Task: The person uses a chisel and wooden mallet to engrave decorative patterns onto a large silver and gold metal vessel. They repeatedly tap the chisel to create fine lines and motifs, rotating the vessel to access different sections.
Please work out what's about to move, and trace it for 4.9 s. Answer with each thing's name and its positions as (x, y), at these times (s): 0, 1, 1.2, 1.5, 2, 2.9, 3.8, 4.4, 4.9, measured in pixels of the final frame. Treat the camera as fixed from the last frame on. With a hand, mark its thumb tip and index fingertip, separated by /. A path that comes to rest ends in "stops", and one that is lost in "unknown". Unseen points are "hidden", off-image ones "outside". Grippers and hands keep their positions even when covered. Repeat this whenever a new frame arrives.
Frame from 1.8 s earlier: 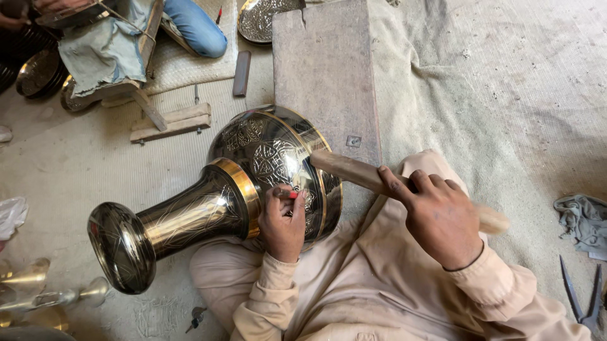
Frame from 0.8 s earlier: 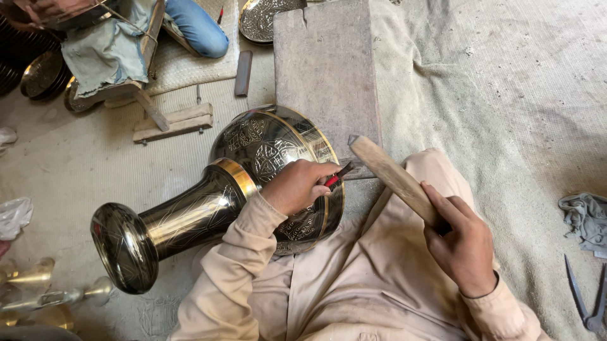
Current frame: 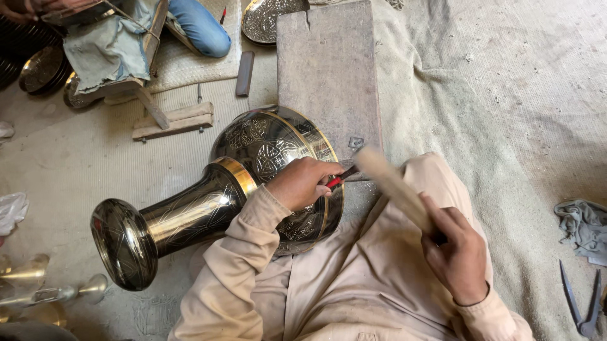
large engraved silver and gold metal vessel: (235, 193) (235, 193) (235, 193) (247, 199) (232, 211) (234, 243) (265, 250) (258, 255) (258, 255)
small chisel with red grip: (340, 178) (195, 260) (160, 286) (85, 237) (93, 214) (218, 295) (249, 284) (198, 233) (214, 209)
left hand: (331, 194)/(340, 176) (204, 249)/(195, 241) (164, 281)/(164, 267) (95, 241)/(103, 234) (93, 223)/(117, 223) (212, 304)/(225, 301) (248, 289)/(254, 290) (213, 241)/(208, 224) (233, 228)/(226, 206)
right hand: (428, 230)/(430, 192) (475, 188)/(480, 186) (411, 198)/(418, 202) (355, 218)/(344, 216) (359, 202)/(344, 213) (273, 161)/(285, 175) (310, 196)/(309, 171) (471, 198)/(477, 182) (485, 223)/(492, 211)

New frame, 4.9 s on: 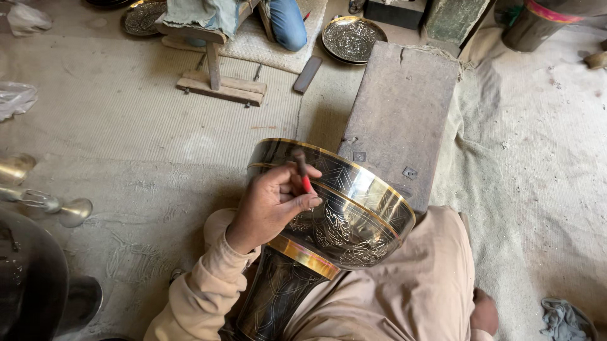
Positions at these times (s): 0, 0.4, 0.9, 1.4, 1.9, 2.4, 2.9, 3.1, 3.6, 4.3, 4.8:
small chisel with red grip: (304, 176) (321, 171) (337, 178) (346, 182) (350, 184) (354, 191) (355, 203) (356, 213) (350, 201) (343, 195) (307, 179)
wooden stick mallet: hidden (526, 228) (456, 189) (438, 193) (441, 199) (458, 210) (470, 227) (469, 252) (433, 238) (450, 224) (403, 146)
left hand: (319, 201)/(317, 178) (331, 197)/(331, 173) (337, 201)/(347, 165) (339, 202)/(351, 168) (343, 204)/(359, 173) (343, 211)/(366, 181) (340, 220)/(366, 195) (338, 224)/(371, 210) (336, 218)/(361, 194) (333, 215)/(358, 188) (318, 195)/(313, 182)
right hand: (467, 280)/(473, 272) (502, 254)/(511, 247) (448, 231)/(463, 189) (464, 215)/(464, 172) (463, 230)/(467, 189) (460, 236)/(472, 200) (454, 250)/(475, 222) (450, 253)/(474, 235) (438, 262)/(451, 229) (452, 239)/(471, 214) (441, 168)/(414, 129)

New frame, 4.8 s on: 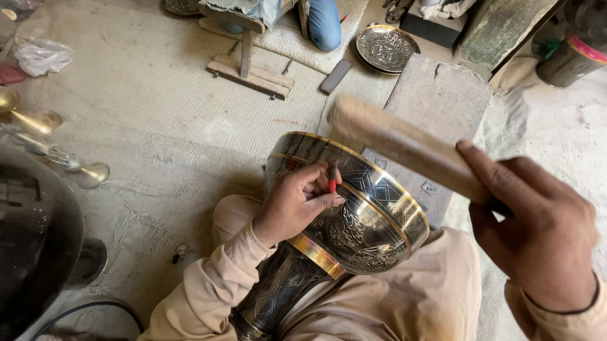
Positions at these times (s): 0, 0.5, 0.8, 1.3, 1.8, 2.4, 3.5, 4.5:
small chisel with red grip: (332, 182) (308, 183) (308, 183) (358, 173) (371, 188) (372, 195) (355, 179) (322, 189)
wooden stick mallet: (441, 166) (415, 153) (425, 155) (462, 180) (465, 208) (446, 223) (461, 173) (435, 165)
left hand: (341, 200)/(338, 186) (330, 198)/(315, 184) (333, 197)/(317, 183) (352, 199)/(368, 165) (358, 210)/(381, 177) (361, 213)/(386, 187) (356, 203)/(362, 182) (339, 205)/(328, 193)
right hand: (477, 194)/(457, 151) (451, 167)/(390, 122) (443, 165)/(390, 125) (494, 208)/(486, 157) (483, 234)/(501, 197) (457, 253)/(470, 217) (480, 207)/(477, 159) (458, 167)/(400, 135)

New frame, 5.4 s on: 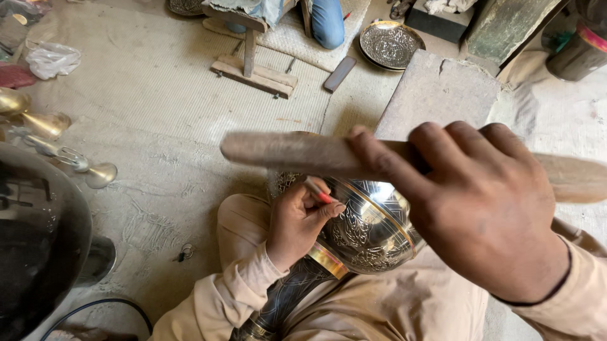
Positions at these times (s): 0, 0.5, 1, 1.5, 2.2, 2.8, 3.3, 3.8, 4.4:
small chisel with red grip: (322, 194) (365, 194) (365, 185) (366, 183) (361, 183) (337, 187) (370, 203) (381, 227) (375, 228)
wooden stick mallet: (403, 163) (474, 194) (467, 228) (459, 193) (457, 198) (455, 181) (473, 230) (467, 267) (445, 263)
left hand: (341, 208)/(327, 201) (363, 214)/(374, 197) (364, 206)/(379, 178) (365, 205)/(378, 171) (360, 202)/(370, 171) (349, 207)/(343, 186) (365, 223)/(382, 199) (365, 233)/(395, 226) (359, 237)/(390, 228)
right hand: (419, 173)/(366, 132) (503, 233)/(501, 194) (472, 259)/(491, 227) (494, 225)/(488, 187) (496, 228)/(476, 189) (484, 203)/(476, 168) (489, 260)/(504, 224) (461, 278)/(488, 266) (449, 274)/(475, 262)

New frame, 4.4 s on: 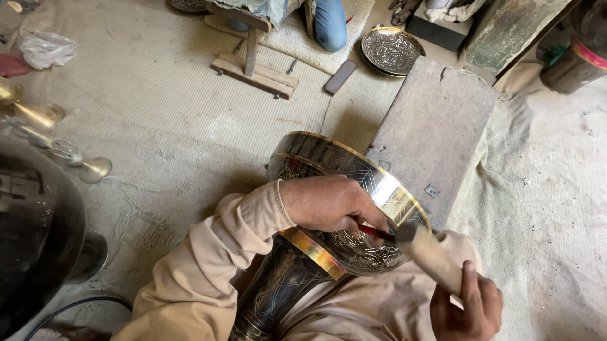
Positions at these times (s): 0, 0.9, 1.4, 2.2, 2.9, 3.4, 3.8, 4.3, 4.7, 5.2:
small chisel with red grip: (376, 232) (363, 197) (350, 189) (329, 187) (341, 184) (356, 186) (346, 185) (368, 199) (373, 214) (266, 146)
wooden stick mallet: (443, 268) (476, 223) (452, 202) (417, 165) (449, 186) (455, 198) (458, 179) (484, 217) (482, 260) (495, 266)
left hand: (359, 241)/(391, 232) (355, 216)/(379, 185) (349, 207)/(358, 180) (342, 205)/(334, 191) (347, 204)/(350, 183) (352, 208)/(362, 171) (350, 208)/(352, 183) (360, 218)/(383, 190) (362, 226)/(388, 206) (283, 157)/(281, 147)
right hand: (446, 279)/(472, 267) (472, 242)/(494, 217) (483, 217)/(477, 176) (454, 183)/(417, 142) (484, 207)/(467, 172) (485, 225)/(479, 184) (479, 200)/(482, 162) (489, 246)/(498, 208) (471, 269)/(493, 252) (479, 283)/(506, 278)

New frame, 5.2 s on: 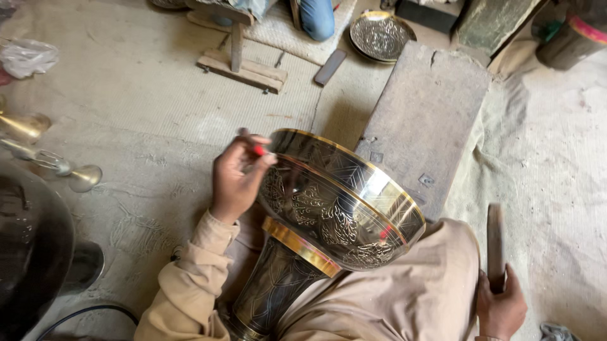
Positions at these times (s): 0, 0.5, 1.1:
small chisel with red grip: (254, 146) (214, 178) (217, 182)
left hand: (272, 156)/(269, 146) (231, 184)/(228, 177) (234, 188)/(229, 181)
right hand: (481, 271)/(507, 265) (444, 281)/(438, 285) (422, 269)/(425, 260)

